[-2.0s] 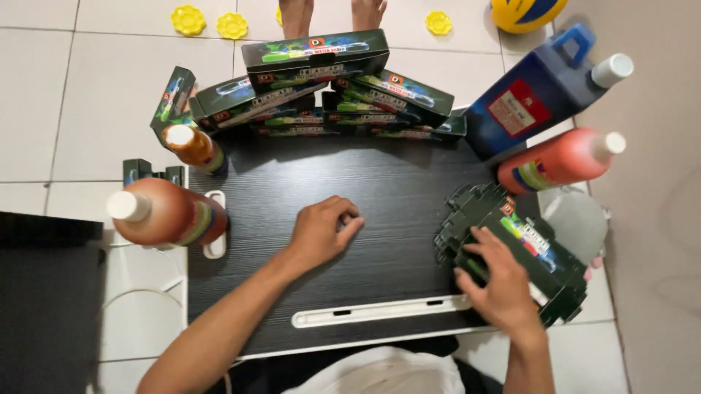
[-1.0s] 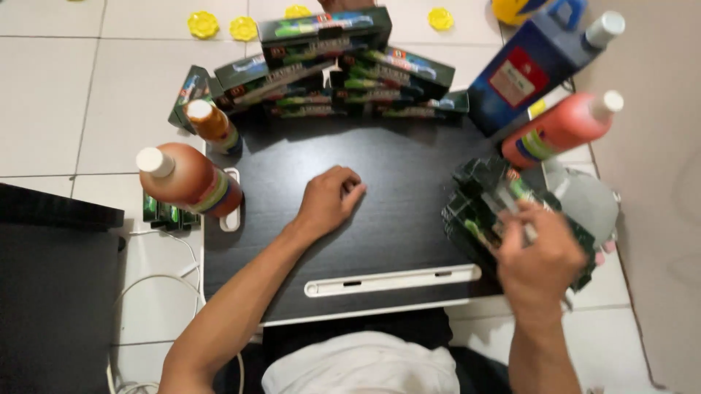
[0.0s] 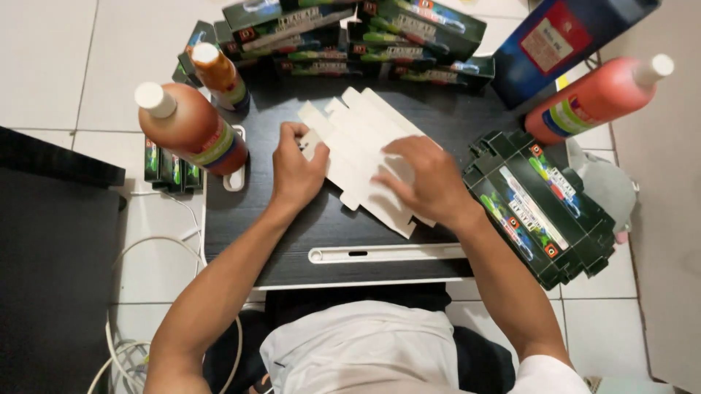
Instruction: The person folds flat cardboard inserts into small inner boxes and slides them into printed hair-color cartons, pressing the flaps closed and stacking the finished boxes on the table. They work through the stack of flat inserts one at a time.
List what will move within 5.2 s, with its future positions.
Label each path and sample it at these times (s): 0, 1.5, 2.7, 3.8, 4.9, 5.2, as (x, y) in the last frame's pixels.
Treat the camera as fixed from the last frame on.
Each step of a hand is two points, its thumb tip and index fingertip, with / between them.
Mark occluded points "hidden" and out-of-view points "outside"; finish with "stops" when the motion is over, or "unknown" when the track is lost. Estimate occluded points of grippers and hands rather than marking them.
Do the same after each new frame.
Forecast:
flat dark green printed carton blank with white inside: (370, 159) (357, 174) stops
left hand: (320, 143)/(306, 133) (408, 226)/(379, 197) (395, 191)/(395, 158) (403, 185)/(394, 118) (397, 204)/(391, 130) (395, 202)/(391, 131)
right hand: (378, 175)/(385, 151) (417, 149)/(423, 143) (392, 150)/(406, 135) (396, 129)/(420, 135) (397, 193)/(422, 196) (397, 219)/(424, 217)

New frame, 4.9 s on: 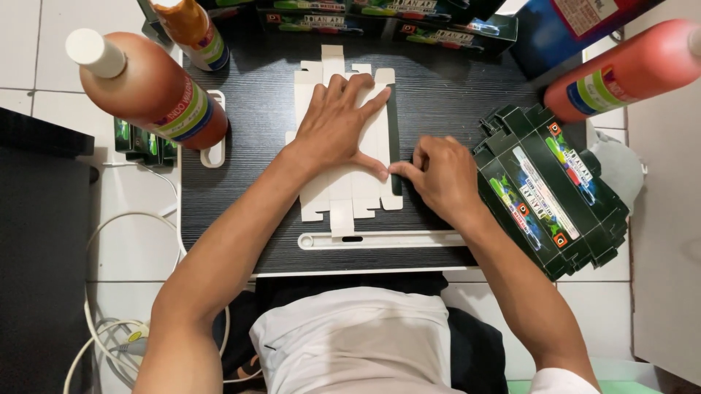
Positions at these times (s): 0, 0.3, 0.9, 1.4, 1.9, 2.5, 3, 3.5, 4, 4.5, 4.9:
left hand: (391, 182)/(388, 95) (390, 180)/(387, 95) (393, 180)/(382, 81) (399, 170)/(377, 70) (397, 177)/(374, 71) (403, 168)/(380, 73) (405, 172)/(393, 81) (396, 184)/(388, 93) (406, 146)/(381, 108) (404, 132)/(393, 137) (383, 129)/(367, 109)
right hand: (392, 169)/(419, 172) (391, 197)/(421, 196) (394, 176)/(420, 149) (392, 146)/(417, 124) (389, 84)/(412, 88) (392, 70)/(414, 83) (395, 121)/(417, 125) (396, 178)/(422, 177) (391, 192)/(418, 179) (393, 156)/(416, 140) (372, 161)/(388, 124)

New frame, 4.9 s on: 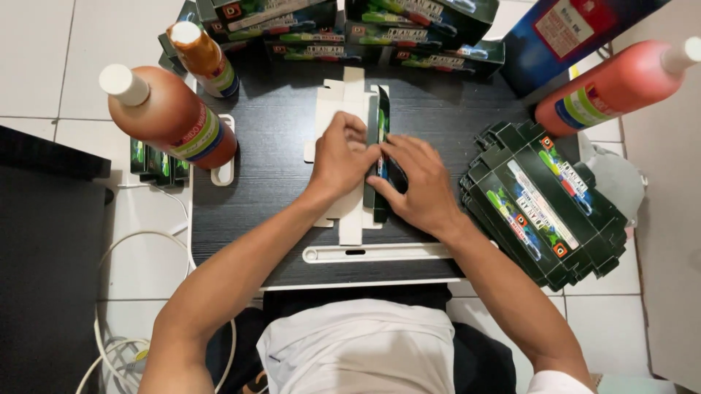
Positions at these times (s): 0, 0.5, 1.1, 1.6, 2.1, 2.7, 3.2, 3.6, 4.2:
left hand: (378, 149)/(362, 131) (365, 152)/(360, 114) (375, 186)/(361, 109) (375, 187)/(359, 109) (375, 181)/(359, 111) (380, 182)/(360, 113) (382, 187)/(361, 114) (382, 187)/(354, 105) (382, 189)/(351, 106)
right hand: (367, 178)/(380, 144) (364, 178)/(367, 146) (370, 94)/(392, 104) (366, 103)/(393, 110) (371, 121)/(397, 127) (384, 165)/(413, 172) (394, 196)/(420, 204) (394, 200)/(417, 185) (386, 174)/(401, 149)

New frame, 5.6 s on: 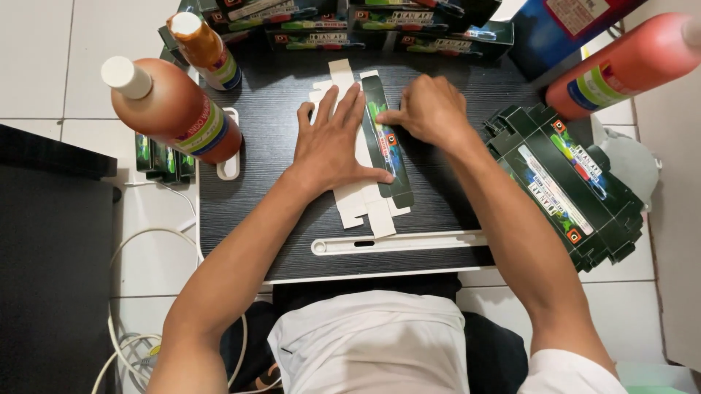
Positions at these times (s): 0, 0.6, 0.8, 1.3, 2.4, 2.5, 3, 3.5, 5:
flat dark green printed carton blank with white inside: (363, 148) (363, 148) (368, 148) (378, 152) (381, 145) (381, 145) (379, 142) stops
left hand: (388, 183)/(358, 94) (394, 181)/(366, 89) (393, 139)/(360, 80) (369, 132)/(358, 104) (385, 153)/(363, 102) (387, 160)/(362, 101) (389, 161)/(362, 100) (390, 161)/(363, 100) (392, 184)/(361, 98)
right hand: (382, 121)/(409, 125) (401, 181)/(421, 170) (404, 170)/(412, 149) (392, 147)/(404, 112) (387, 94)/(400, 97) (383, 91)/(402, 97) (390, 131)/(412, 133) (402, 182)/(426, 185) (382, 117)/(400, 108)

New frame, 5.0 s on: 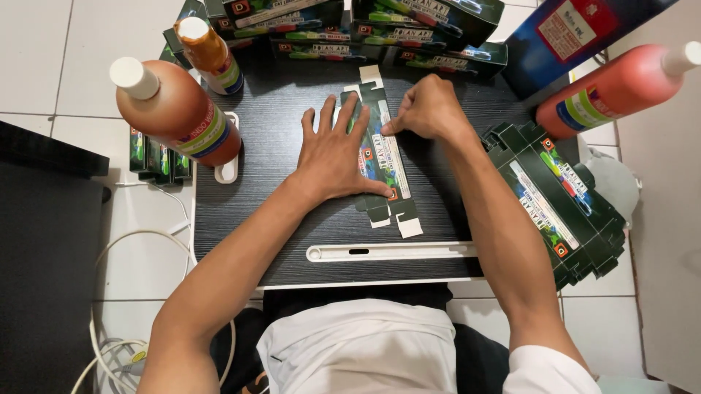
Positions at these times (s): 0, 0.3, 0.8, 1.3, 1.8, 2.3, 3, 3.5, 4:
flat dark green printed carton blank with white inside: (379, 152) (379, 154) (379, 154) (379, 152) (379, 157) (383, 157) (381, 157) (383, 156) (386, 165)
left hand: (393, 195)/(364, 111) (389, 200)/(364, 110) (391, 198)/(364, 111) (396, 193)/(365, 112) (397, 196)/(368, 115) (397, 200)/(370, 116) (396, 198)/(368, 116) (400, 161)/(368, 87) (350, 122)/(342, 85)
right hand: (384, 130)/(401, 122) (381, 106)/(403, 116) (384, 121)/(405, 128) (393, 163)/(419, 172) (400, 193)/(428, 204) (390, 116)/(412, 127) (402, 191)/(426, 196) (386, 161)/(407, 142) (387, 160)/(397, 139)

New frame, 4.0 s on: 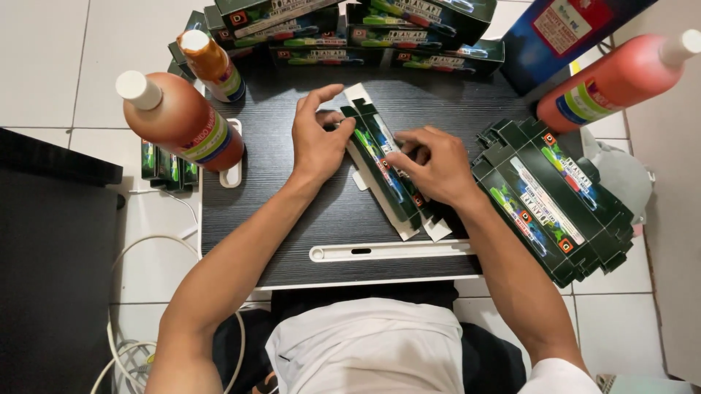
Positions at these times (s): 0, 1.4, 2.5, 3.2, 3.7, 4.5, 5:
flat dark green printed carton blank with white inside: (386, 164) (355, 127) (368, 174) (373, 170) stops
left hand: (349, 123)/(340, 88) (371, 167)/(370, 157) (372, 192)/(378, 163) (397, 182)/(384, 134) (398, 189)/(379, 130) stops
right hand: (386, 159)/(396, 138) (399, 134)/(414, 116) (391, 165)/(393, 144) (393, 144)/(415, 129) (390, 113)/(415, 124) (390, 126)/(415, 134) (391, 149)/(417, 160)

